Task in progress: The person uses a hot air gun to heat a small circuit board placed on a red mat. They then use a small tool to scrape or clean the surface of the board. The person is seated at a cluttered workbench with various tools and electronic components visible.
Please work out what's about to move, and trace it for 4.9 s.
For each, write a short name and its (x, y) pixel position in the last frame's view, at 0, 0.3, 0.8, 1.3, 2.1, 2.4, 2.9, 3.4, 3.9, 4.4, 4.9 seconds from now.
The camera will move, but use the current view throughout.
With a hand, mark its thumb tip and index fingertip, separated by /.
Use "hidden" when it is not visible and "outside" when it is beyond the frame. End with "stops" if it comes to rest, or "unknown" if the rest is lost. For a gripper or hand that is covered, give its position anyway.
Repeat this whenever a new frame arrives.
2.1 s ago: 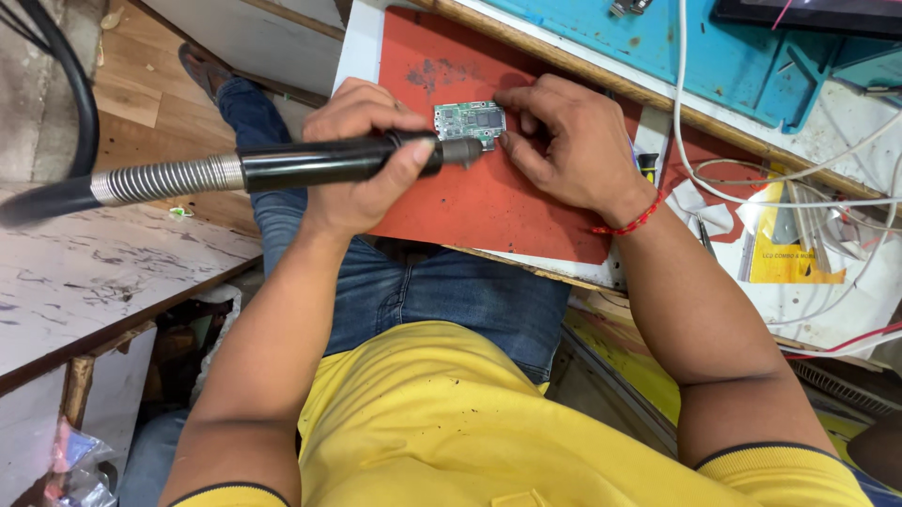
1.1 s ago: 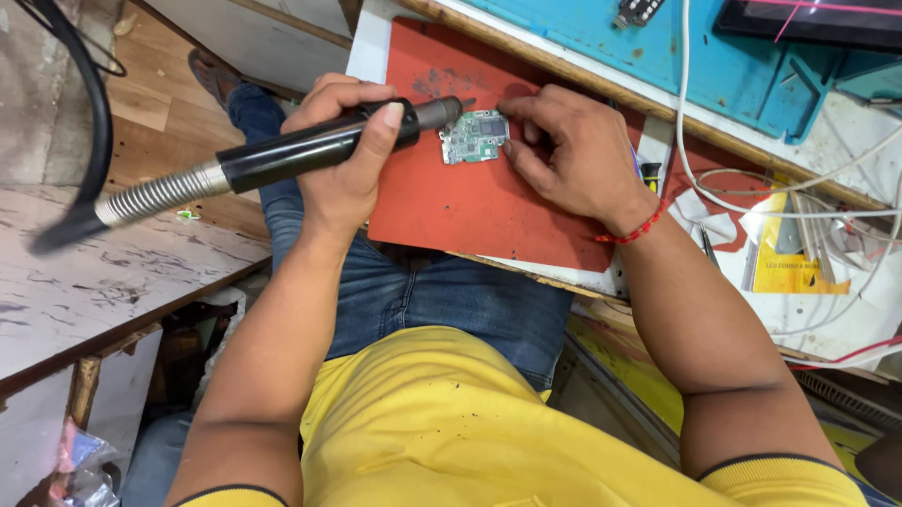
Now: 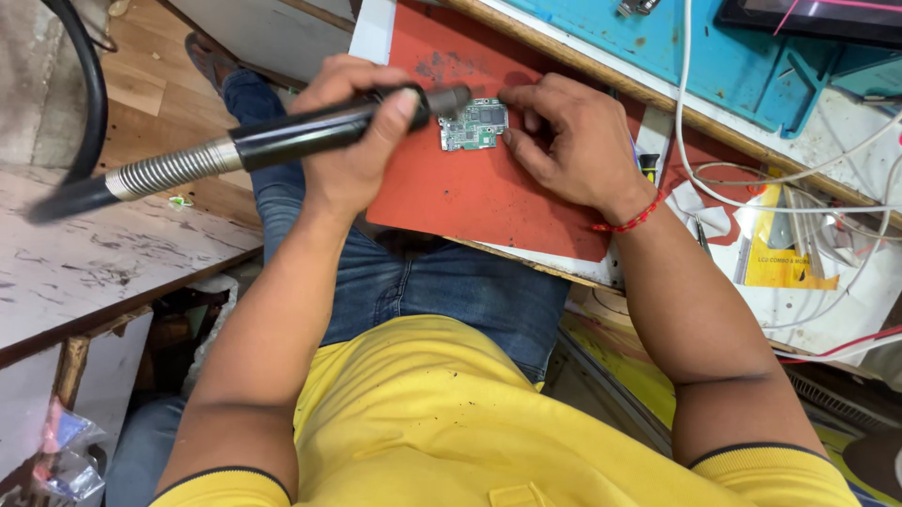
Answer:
black hot air gun: (307, 135) (305, 139) (332, 148) (319, 147) (301, 143) (329, 157) (311, 153) (310, 136) (329, 145) (319, 147) (298, 142)
left hand: (419, 117)/(407, 99) (422, 122)/(409, 101) (429, 123)/(418, 102) (422, 117)/(411, 100) (424, 124)/(409, 105) (424, 120)/(410, 101) (413, 120)/(401, 103) (423, 119)/(410, 102) (437, 128)/(415, 95) (429, 128)/(412, 105) (409, 120)/(397, 105)

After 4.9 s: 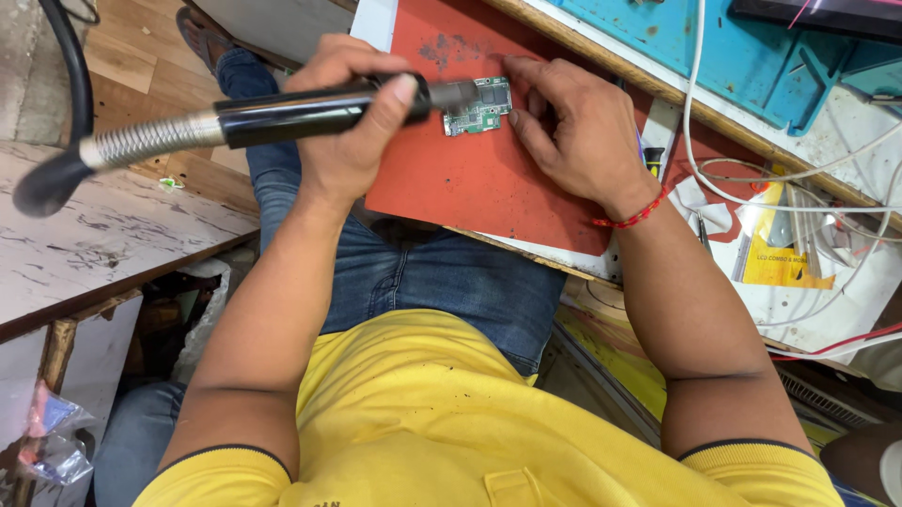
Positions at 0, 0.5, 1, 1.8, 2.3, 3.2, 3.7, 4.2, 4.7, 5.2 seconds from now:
black hot air gun: (302, 114) (320, 130) (325, 123) (321, 113) (330, 127) (331, 127) (325, 129) (321, 117) (321, 110) (319, 117)
left hand: (417, 96)/(404, 81) (420, 100)/(408, 83) (435, 109)/(419, 88) (436, 104)/(423, 77) (436, 107)/(420, 80) (436, 105)/(419, 79) (432, 101)/(417, 78) (432, 103)/(419, 82) stops

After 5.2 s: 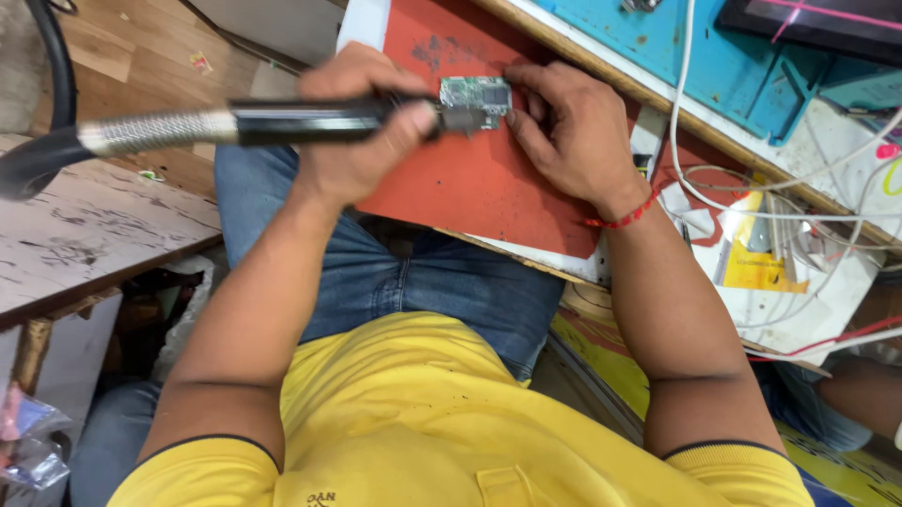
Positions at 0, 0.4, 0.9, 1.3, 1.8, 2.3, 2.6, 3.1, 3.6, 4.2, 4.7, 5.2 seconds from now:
black hot air gun: (316, 121) (298, 107) (310, 101) (294, 95) (314, 109) (302, 120) (293, 107) (293, 102) (302, 97) (311, 116) stops
left hand: (430, 112)/(415, 91) (423, 94)/(407, 73) (424, 89)/(411, 64) (413, 89)/(399, 61) (420, 93)/(403, 65) (407, 94)/(392, 69) (404, 100)/(391, 71) (409, 105)/(398, 71) (420, 113)/(409, 82) (423, 125)/(407, 91) (423, 135)/(412, 100) (421, 120)/(405, 83)
right hand: (516, 114)/(511, 74) (517, 110)/(511, 71) (519, 98)/(514, 57) (518, 98)/(513, 58) (519, 123)/(525, 89) (523, 120)/(521, 84) (523, 118)/(521, 82) (518, 117)/(522, 81) (503, 129)/(508, 91) (507, 134)/(509, 96) (506, 134)/(506, 97) (500, 127)/(510, 91)

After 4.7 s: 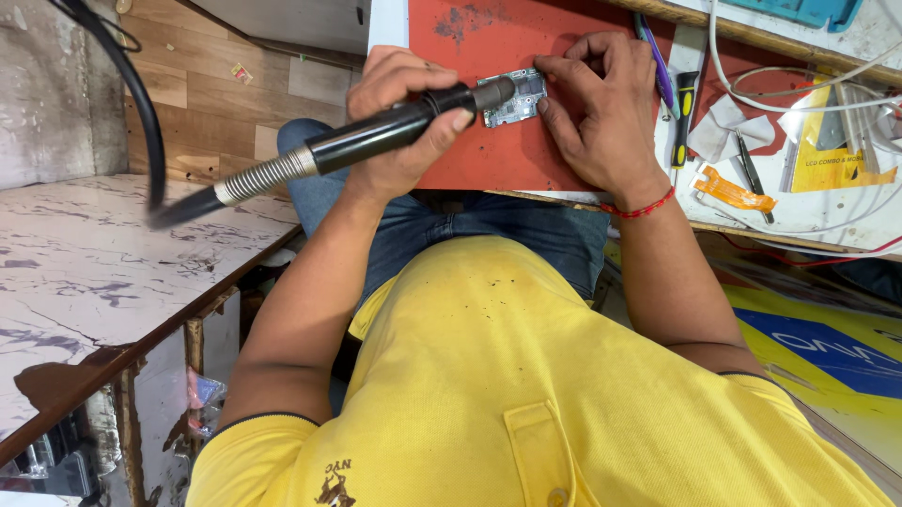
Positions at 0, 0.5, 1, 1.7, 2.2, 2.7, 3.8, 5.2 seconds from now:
black hot air gun: (369, 137) (373, 138) (379, 138) (372, 135) (355, 120) (362, 119) (368, 125) (373, 120)
small green circuit board: (513, 97) (512, 88) (506, 90) (522, 69) (522, 74) (522, 82) (521, 67) (504, 70)
left hand: (476, 131)/(459, 99) (472, 118)/(451, 85) (472, 109)/(452, 79) (461, 100)/(441, 73) (450, 89)/(434, 72) (459, 101)/(438, 74) (451, 87)/(433, 69) (465, 101)/(443, 75)
right hand: (548, 106)/(544, 71) (542, 100)/(546, 64) (539, 108)/(548, 73) (557, 91)/(561, 50) (541, 105)/(531, 49) (543, 106)/(530, 54) (543, 95)/(536, 38) (541, 90)/(535, 44)

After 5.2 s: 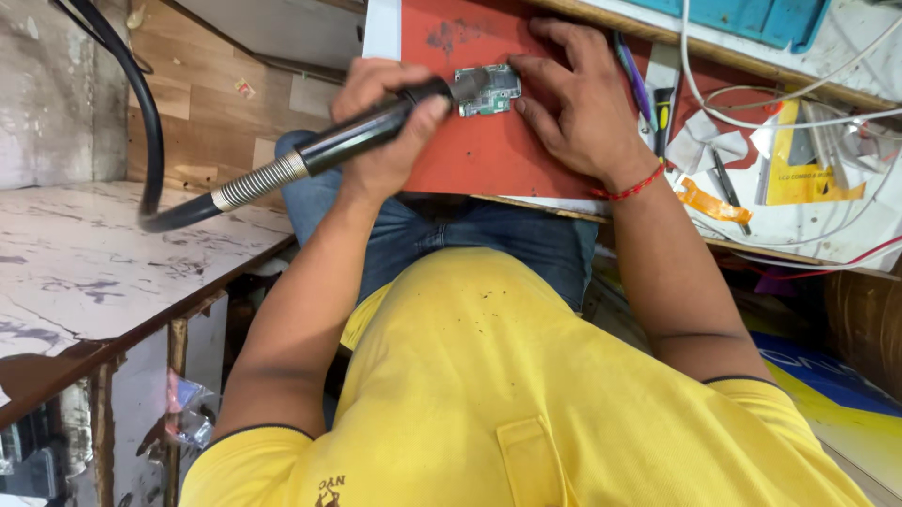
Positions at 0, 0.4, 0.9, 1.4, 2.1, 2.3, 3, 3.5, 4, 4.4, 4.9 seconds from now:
black hot air gun: (358, 134) (363, 148) (369, 144) (363, 136) (355, 139) (353, 142) (345, 157) (340, 141) (322, 143) (343, 162) (346, 147)
small green circuit board: (488, 89) (491, 88) (490, 85) (490, 90) (506, 80) (507, 82) (502, 94) (502, 90) (495, 77) (487, 83) (480, 98)
left hand: (448, 118)/(427, 92) (445, 116)/(425, 90) (454, 117)/(432, 86) (448, 111)/(425, 83) (442, 119)/(423, 93) (439, 111)/(419, 88) (435, 121)/(412, 97) (441, 120)/(420, 92) (419, 103)/(398, 81) (426, 117)/(402, 90) (438, 122)/(413, 87)
right hand: (522, 109)/(516, 66) (525, 104)/(523, 63) (527, 104)/(520, 62) (523, 102)/(519, 63) (523, 116)/(522, 57) (526, 116)/(523, 55) (519, 119)/(503, 59) (524, 115)/(503, 60) (527, 96)/(509, 44) (522, 102)/(505, 48) (511, 111)/(507, 62)

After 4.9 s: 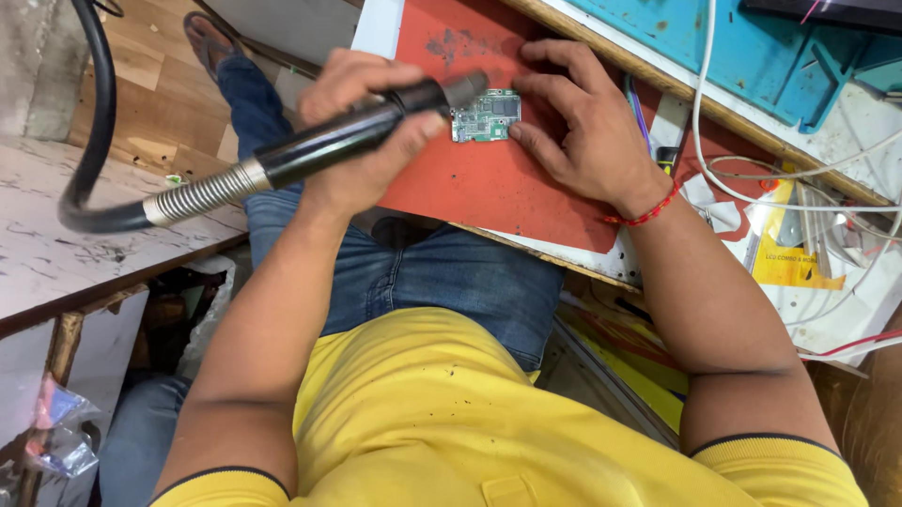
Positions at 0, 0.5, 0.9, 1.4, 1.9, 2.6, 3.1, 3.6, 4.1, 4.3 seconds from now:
black hot air gun: (333, 139) (311, 136) (313, 148) (305, 130) (305, 137) (316, 137) (338, 142) (343, 143) (325, 138) (321, 144)
small green circuit board: (486, 115) (492, 104) (496, 102) (504, 103) (503, 108) (497, 106) (490, 109) stops
left hand: (441, 130)/(419, 88) (432, 125)/(409, 88) (424, 118)/(400, 90) (425, 119)/(402, 89) (424, 129)/(405, 97) (435, 130)/(412, 97) (448, 147)/(429, 103) (453, 146)/(432, 96) (443, 142)/(424, 99) (433, 137)/(411, 99)

